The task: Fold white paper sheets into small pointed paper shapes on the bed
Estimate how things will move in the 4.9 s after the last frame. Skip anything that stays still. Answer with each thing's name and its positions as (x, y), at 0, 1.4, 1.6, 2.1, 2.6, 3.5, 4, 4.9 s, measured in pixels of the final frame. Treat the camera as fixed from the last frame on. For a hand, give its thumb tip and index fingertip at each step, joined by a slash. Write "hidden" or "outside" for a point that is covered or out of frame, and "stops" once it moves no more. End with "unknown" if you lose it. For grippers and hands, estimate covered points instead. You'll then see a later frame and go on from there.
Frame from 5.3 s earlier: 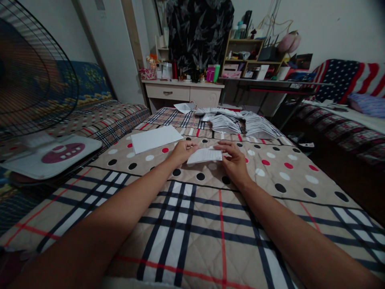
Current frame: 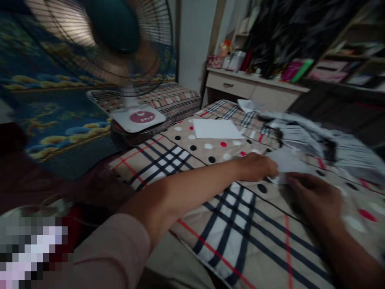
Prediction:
folded white paper sheet: (288, 163) (282, 166) (280, 167) (277, 167) (276, 167) (274, 166) (275, 166) (281, 168)
left hand: (264, 172)/(271, 180) (268, 179)/(270, 182) (269, 180)/(271, 181) (266, 169)/(252, 169) (262, 170)/(253, 168) (261, 167)/(256, 165) (256, 164)/(261, 164) (256, 162)/(263, 168)
right hand: (290, 180)/(289, 180) (284, 180)/(283, 179) (281, 180)/(281, 180) (281, 182)/(280, 181) (283, 179)/(279, 180) (279, 180)/(279, 181) (278, 181)/(279, 181) (297, 188)/(286, 172)

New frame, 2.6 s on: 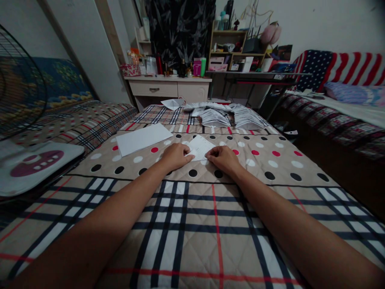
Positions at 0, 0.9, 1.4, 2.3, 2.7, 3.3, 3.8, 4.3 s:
folded white paper sheet: (201, 149) (200, 148) (200, 148) (203, 149) (200, 153) (195, 152) stops
left hand: (193, 156)/(187, 158) (192, 154)/(189, 155) (187, 154)/(191, 152) (185, 152)/(192, 155) (184, 155)/(192, 158) (187, 157)/(192, 158) (187, 160)/(191, 158) (187, 161)/(191, 158)
right hand: (208, 156)/(207, 158) (206, 158)/(208, 158) (206, 159)/(207, 159) (217, 158)/(207, 150) (211, 159)/(203, 157) (198, 167)/(196, 165) (196, 170)/(191, 165) (197, 170)/(191, 168)

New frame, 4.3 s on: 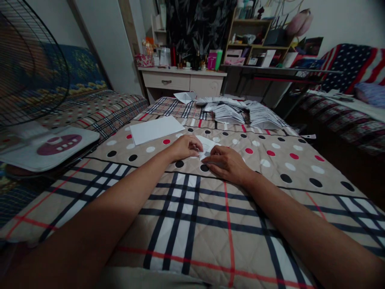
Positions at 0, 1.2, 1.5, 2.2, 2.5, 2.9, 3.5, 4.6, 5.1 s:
folded white paper sheet: (206, 146) (206, 144) (206, 145) (212, 147) (212, 148) (213, 147) (211, 153) stops
left hand: (199, 155)/(203, 153) (200, 155)/(203, 151) (200, 153)/(203, 151) (203, 149)/(203, 146) (204, 141)/(202, 139) (203, 142)/(205, 144) (205, 158)/(206, 158) (207, 158)/(206, 152) (203, 155)/(205, 157)
right hand: (209, 165)/(203, 162) (209, 166)/(202, 163) (209, 166)/(202, 163) (208, 169)/(201, 169) (209, 169)/(202, 169) (210, 170)/(201, 168) (239, 171)/(218, 163) (219, 166)/(217, 168) (221, 166)/(216, 161)

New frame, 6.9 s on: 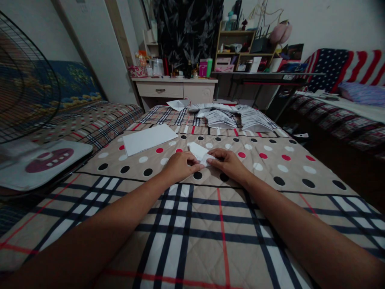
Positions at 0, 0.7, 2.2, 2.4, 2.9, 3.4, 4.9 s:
folded white paper sheet: (202, 154) (200, 154) (200, 153) (200, 153) (200, 153) (200, 153) (201, 145)
left hand: (203, 166)/(197, 167) (199, 166)/(195, 169) (199, 161)/(195, 165) (199, 163)/(196, 166) (199, 164)/(195, 167) (197, 165)/(201, 156) (197, 154)/(194, 153)

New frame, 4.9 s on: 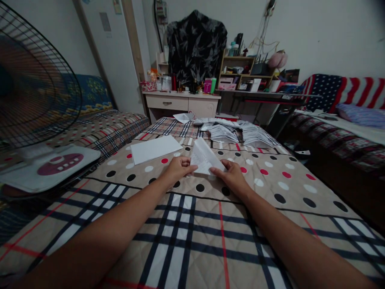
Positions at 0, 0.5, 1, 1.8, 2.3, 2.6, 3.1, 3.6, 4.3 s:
folded white paper sheet: (205, 158) (210, 167) (208, 178) (203, 170) (204, 173) stops
left hand: (200, 167)/(197, 166) (207, 174)/(203, 173) (200, 162)/(198, 175) (200, 173)/(195, 163) (201, 173)/(200, 160) stops
right hand: (210, 169)/(213, 169) (209, 169)/(209, 168) (209, 184)/(207, 181) (213, 171)/(214, 159) (209, 174)/(213, 162) (206, 175)/(212, 163) (209, 173)/(211, 164) stops

